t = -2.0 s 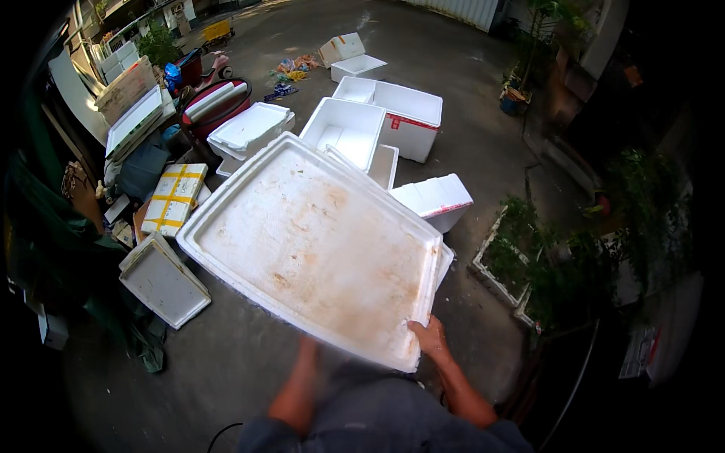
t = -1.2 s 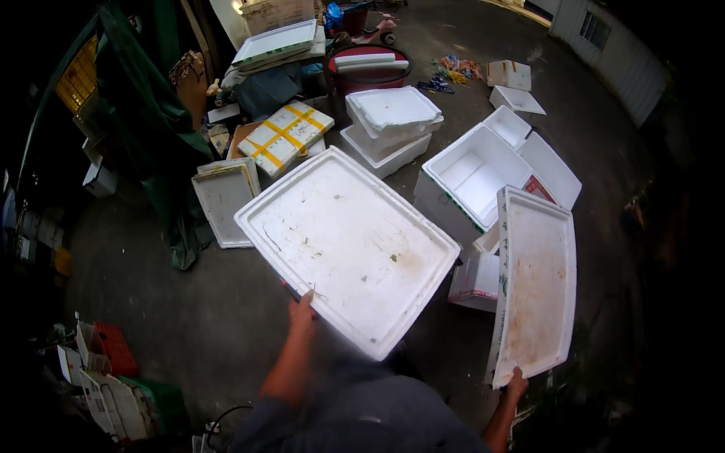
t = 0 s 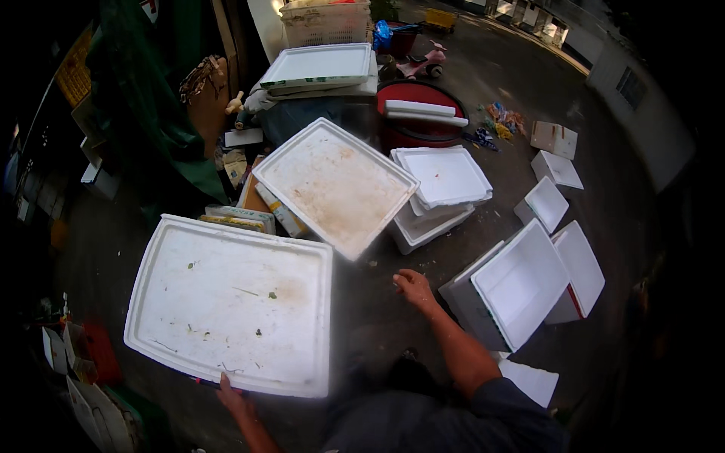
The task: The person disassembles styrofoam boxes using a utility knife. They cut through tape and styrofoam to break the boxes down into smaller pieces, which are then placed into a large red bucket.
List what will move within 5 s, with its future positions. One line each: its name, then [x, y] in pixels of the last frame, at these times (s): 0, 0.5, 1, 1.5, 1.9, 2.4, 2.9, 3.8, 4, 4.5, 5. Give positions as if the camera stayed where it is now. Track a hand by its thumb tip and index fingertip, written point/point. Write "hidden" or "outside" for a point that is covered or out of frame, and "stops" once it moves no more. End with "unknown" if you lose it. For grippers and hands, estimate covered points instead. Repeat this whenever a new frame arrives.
white styrofoam lid with green specks: [232, 304] [395, 216] [506, 267] [514, 267] [508, 269] [495, 276] [512, 275] stops
red and black utility knife: [213, 384] [328, 275] [453, 249] [505, 281] [517, 303] [537, 315] [532, 319] [553, 266] [553, 266] [543, 285] [529, 312]
left hand: [222, 376]/[219, 370] [347, 276]/[333, 264] [463, 259]/[453, 250] [498, 294]/[496, 279] [494, 297]/[492, 281] [469, 247]/[458, 231] [497, 247]/[495, 227] unknown
right hand: [396, 277]/[399, 274] [449, 275]/[445, 271] [493, 296]/[491, 296] [498, 286]/[499, 288] [518, 301]/[512, 307] [535, 315]/[532, 318] [531, 317]/[529, 321] [551, 269]/[551, 274] [552, 269]/[550, 274] [541, 287]/[539, 292] [531, 310]/[525, 320]

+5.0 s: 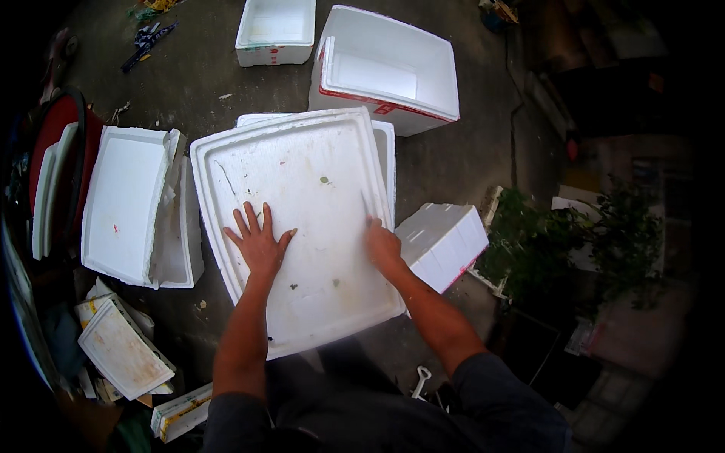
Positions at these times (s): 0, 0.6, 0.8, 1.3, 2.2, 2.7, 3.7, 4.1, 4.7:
white styrofoam lid with green specks: [297, 226] [301, 228] [301, 228] [300, 230] [298, 228] [298, 219] [157, 219] [131, 191] [92, 224]
red and black utility knife: [369, 220] [385, 277] [387, 287] [390, 312] [393, 225] [415, 209] [277, 213] [408, 217] [383, 177]
clear tape with blue print: hidden hidden hidden hidden hidden hidden [255, 267] [261, 255] [280, 216]
right hand: [368, 221]/[373, 230] [384, 287]/[388, 281] [388, 296]/[390, 290] [389, 317]/[395, 318] [386, 233]/[390, 225] [398, 230]/[396, 216] [267, 233]/[268, 231] [347, 252]/[347, 230] [344, 197]/[340, 201]

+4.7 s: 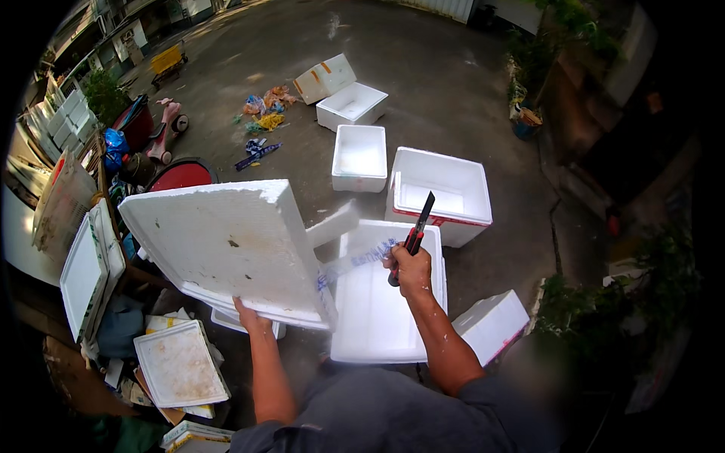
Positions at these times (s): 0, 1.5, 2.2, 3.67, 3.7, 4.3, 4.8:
white styrofoam lid with green specks: [227, 251] [256, 239] [290, 192] [241, 271] [236, 272] [223, 235] [232, 240]
red and black utility knife: [412, 239] [372, 269] [367, 257] [458, 217] [454, 215] [374, 251] [308, 251]
long styrofoam strip: [332, 226] hidden [345, 200] [372, 285] [367, 288] [308, 254] [326, 189]
clear tape with blue print: [362, 256] [350, 295] [344, 271] [387, 248] [381, 248] [324, 224] [325, 223]
left hand: [236, 294]/[246, 286] [241, 287]/[254, 281] [329, 241]/[307, 231] [152, 277]/[166, 263] [150, 276]/[164, 262] [148, 279]/[162, 260] [156, 310]/[168, 284]
right hand: [394, 248]/[392, 252] [356, 286]/[352, 289] [350, 273]/[349, 274] [453, 227]/[455, 231] [450, 228]/[452, 231] [360, 255]/[358, 255] [294, 269]/[292, 273]

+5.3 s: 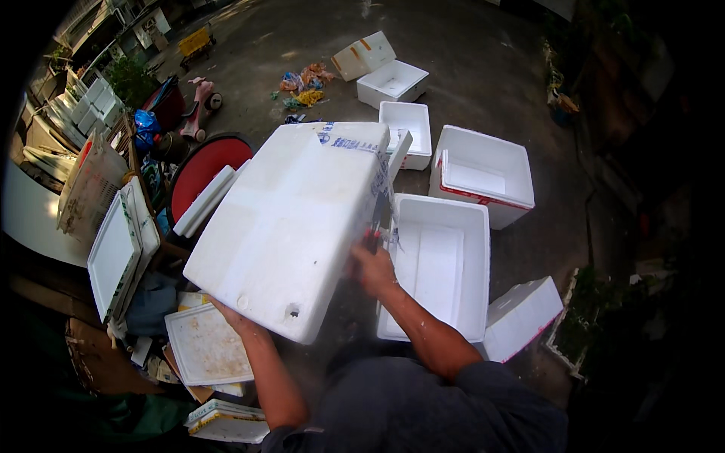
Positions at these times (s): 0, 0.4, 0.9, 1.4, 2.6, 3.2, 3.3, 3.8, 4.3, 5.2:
white styrofoam lid with green specks: [289, 224] [286, 225] [280, 251] [271, 260] [253, 257] [237, 262] [234, 262] [240, 208] [215, 168] [215, 168]
red and black utility knife: [373, 236] [380, 240] [460, 204] [387, 223] [486, 228] [567, 223] [564, 226] [535, 226] [452, 161] [355, 161]
long styrofoam strip: [394, 170] [407, 163] [438, 190] [419, 215] [438, 254] [532, 212] [542, 220] [493, 256] [404, 170] [345, 134]
clear tape with blue print: [385, 204] [386, 208] [399, 210] [363, 211] [421, 249] [513, 216] [526, 212] [504, 231] [416, 169] [316, 146]
left hand: [208, 294]/[221, 268] [205, 299]/[220, 273] [194, 310]/[207, 289] [191, 324]/[200, 305] [185, 293]/[197, 281] unknown
right hand: [353, 248]/[348, 249] [362, 248]/[359, 251] [451, 195]/[448, 196] [372, 233]/[372, 234] [477, 233]/[473, 233] [566, 212]/[565, 216] [565, 216]/[563, 219] [528, 224]/[529, 226] [440, 168]/[442, 170] [345, 169]/[347, 174]

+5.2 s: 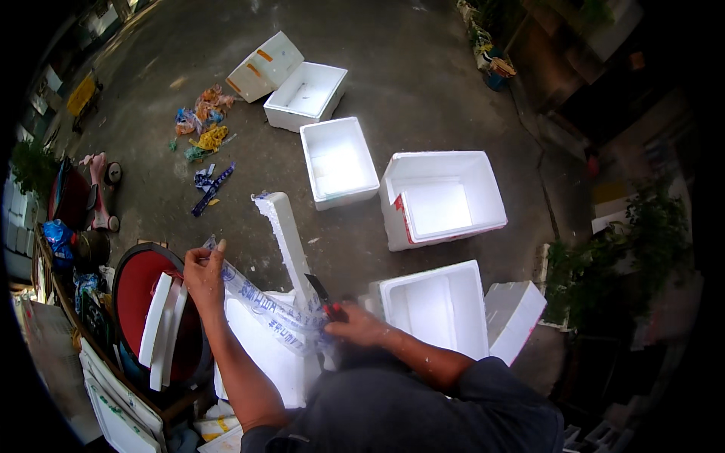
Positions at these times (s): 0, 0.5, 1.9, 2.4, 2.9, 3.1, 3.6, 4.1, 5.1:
red and black utility knife: [328, 305] [326, 274] [395, 96] [411, 83] [393, 98] [440, 138] [374, 120] [353, 129] [424, 191]
long styrofoam strip: [297, 266] [316, 214] [349, 123] [338, 112] [323, 101] [310, 94] [332, 74] [324, 85] [249, 110]
clear tape with blue print: [274, 311] [309, 293] [280, 206] [314, 199] [334, 179] [320, 179] [328, 183] [339, 203] [384, 229]
left hand: [223, 247]/[208, 257] [328, 202]/[317, 191] [335, 135]/[348, 127] [341, 113]/[355, 113] [334, 82]/[348, 90] [326, 65]/[333, 69] [340, 42]/[350, 50] [337, 53]/[346, 59] [210, 79]/[217, 86]
right hand: [325, 329]/[324, 321] [324, 291]/[326, 284] [380, 103]/[379, 106] [390, 84]/[392, 88] [373, 100]/[375, 105] [426, 138]/[425, 140] [359, 124]/[359, 126] [339, 134]/[343, 136] [412, 198]/[413, 201]

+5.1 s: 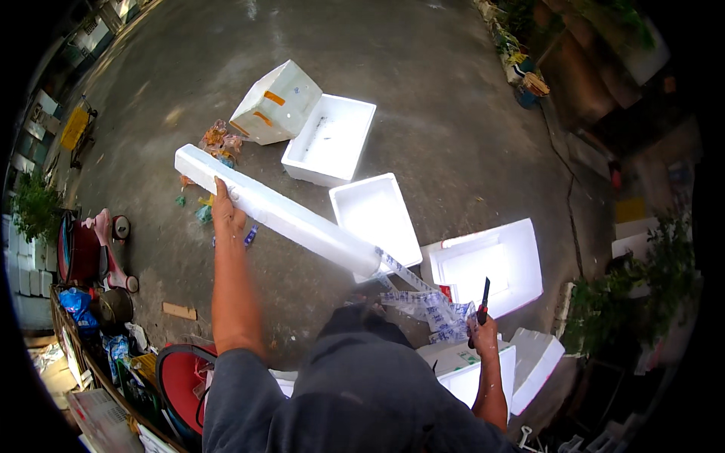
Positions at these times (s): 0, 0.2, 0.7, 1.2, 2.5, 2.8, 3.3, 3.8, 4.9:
red and black utility knife: [481, 313] [480, 298] [412, 270] [254, 188] [350, 225] [436, 274] [497, 304] [485, 294] [453, 292]
long styrofoam strip: [278, 212] [253, 227] [183, 301] [181, 329] [303, 254] [371, 282] [442, 292] [456, 263] [461, 256]
clear tape with blue print: [428, 306] [434, 297] [410, 287] [312, 229] [248, 202] stops
left hand: [216, 177]/[227, 176] [182, 211]/[194, 210] [147, 306]/[148, 300] [161, 332]/[162, 333] [309, 262]/[312, 253] [343, 294]/[340, 275] [372, 300]/[369, 278] [421, 273]/[410, 265] [429, 265]/[423, 258]
right hand: [469, 321]/[469, 322] [470, 306]/[470, 307] [411, 283]/[412, 279] [258, 199]/[260, 196] [328, 235]/[343, 230] [421, 269]/[425, 273] [492, 296]/[491, 302] [481, 291]/[476, 294] [451, 295]/[450, 294]

